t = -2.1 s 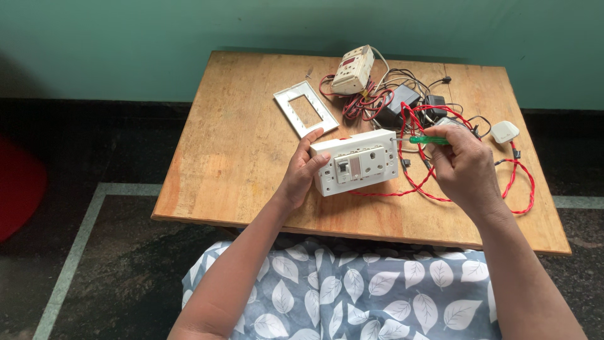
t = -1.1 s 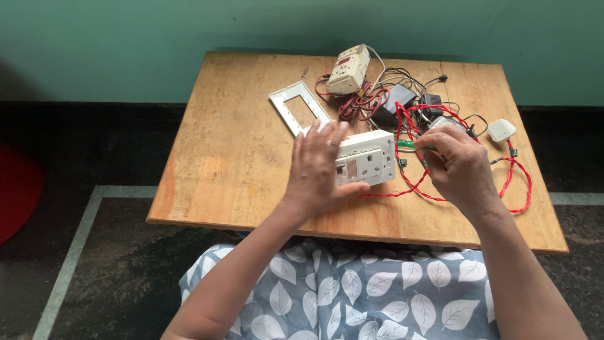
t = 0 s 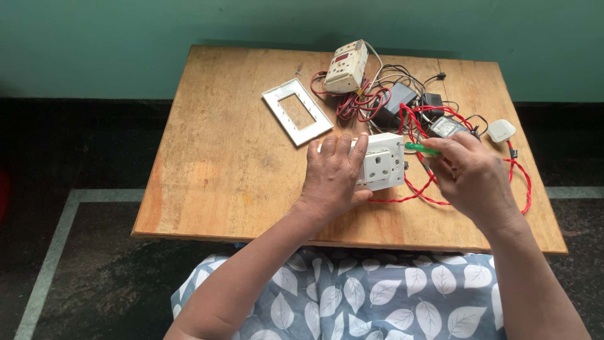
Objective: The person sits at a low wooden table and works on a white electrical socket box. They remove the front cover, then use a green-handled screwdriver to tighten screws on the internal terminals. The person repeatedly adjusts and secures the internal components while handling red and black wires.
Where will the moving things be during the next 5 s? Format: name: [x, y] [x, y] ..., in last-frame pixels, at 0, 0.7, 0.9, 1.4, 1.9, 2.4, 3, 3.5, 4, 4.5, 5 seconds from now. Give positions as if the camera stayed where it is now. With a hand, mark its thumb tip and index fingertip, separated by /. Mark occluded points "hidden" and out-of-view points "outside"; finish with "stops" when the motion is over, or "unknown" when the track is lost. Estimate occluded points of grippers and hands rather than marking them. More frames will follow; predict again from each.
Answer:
white electrical socket box: [368, 163] [370, 163] [370, 162] [369, 162] [369, 162] [369, 162] [370, 164] [368, 162] [370, 162] [371, 163] [372, 179]
green-handled screwdriver: [420, 148] [427, 153] [426, 153] [421, 152] [421, 154] [426, 150] [426, 149] [431, 147] [429, 158] [429, 158] [426, 164]
left hand: [368, 197]/[363, 133] [369, 196]/[364, 133] [368, 197]/[364, 133] [368, 197]/[364, 134] [368, 197]/[365, 133] [368, 197]/[364, 134] [368, 197]/[365, 135] [360, 198]/[365, 131] [362, 194]/[363, 130] [362, 195]/[363, 130] [372, 210]/[359, 148]
right hand: [429, 155]/[430, 145] [434, 164]/[433, 155] [431, 148]/[438, 152] [420, 160]/[428, 157] [416, 161]/[425, 157] [428, 152]/[434, 146] [437, 149]/[438, 149] [440, 145]/[450, 150] [433, 160]/[437, 154] [432, 160]/[436, 153] [429, 167]/[432, 162]

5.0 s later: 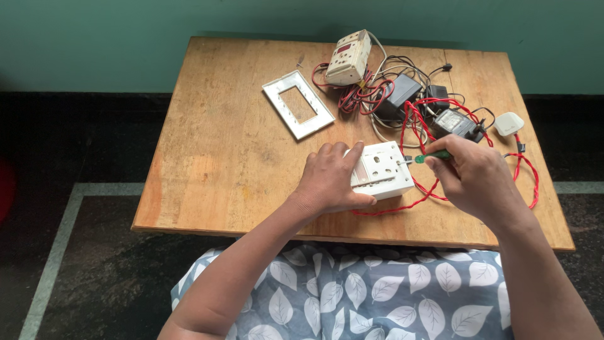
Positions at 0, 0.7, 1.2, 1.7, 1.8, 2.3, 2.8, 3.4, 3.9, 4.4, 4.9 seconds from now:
green-handled screwdriver: [426, 158] [417, 144] [425, 140] [423, 150] [420, 151] [430, 144] [422, 147] [419, 151] [423, 143] [419, 146] [411, 162]
right hand: [429, 161]/[432, 155] [403, 147]/[405, 130] [402, 142]/[420, 123] [425, 148]/[416, 121] [421, 144]/[416, 129] [421, 131]/[429, 120] [418, 139]/[411, 135] [426, 141]/[413, 129] [433, 131]/[427, 115] [421, 133]/[431, 133] [407, 171]/[393, 153]

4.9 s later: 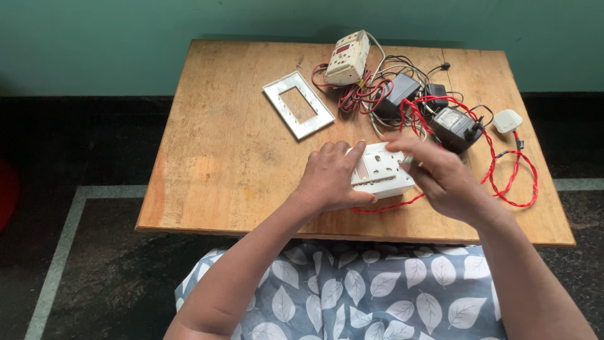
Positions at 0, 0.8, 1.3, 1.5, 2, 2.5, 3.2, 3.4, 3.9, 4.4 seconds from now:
green-handled screwdriver: [409, 160] [418, 153] [426, 150] [421, 153] [415, 151] [422, 146] stops
right hand: [405, 168]/[391, 151] [425, 144]/[416, 128] [430, 136]/[419, 127] [417, 151]/[409, 141] [420, 142]/[406, 126] [423, 123]/[421, 120] [426, 125]/[432, 131] [429, 137]/[428, 130] [423, 127]/[441, 133] [427, 127]/[434, 133]

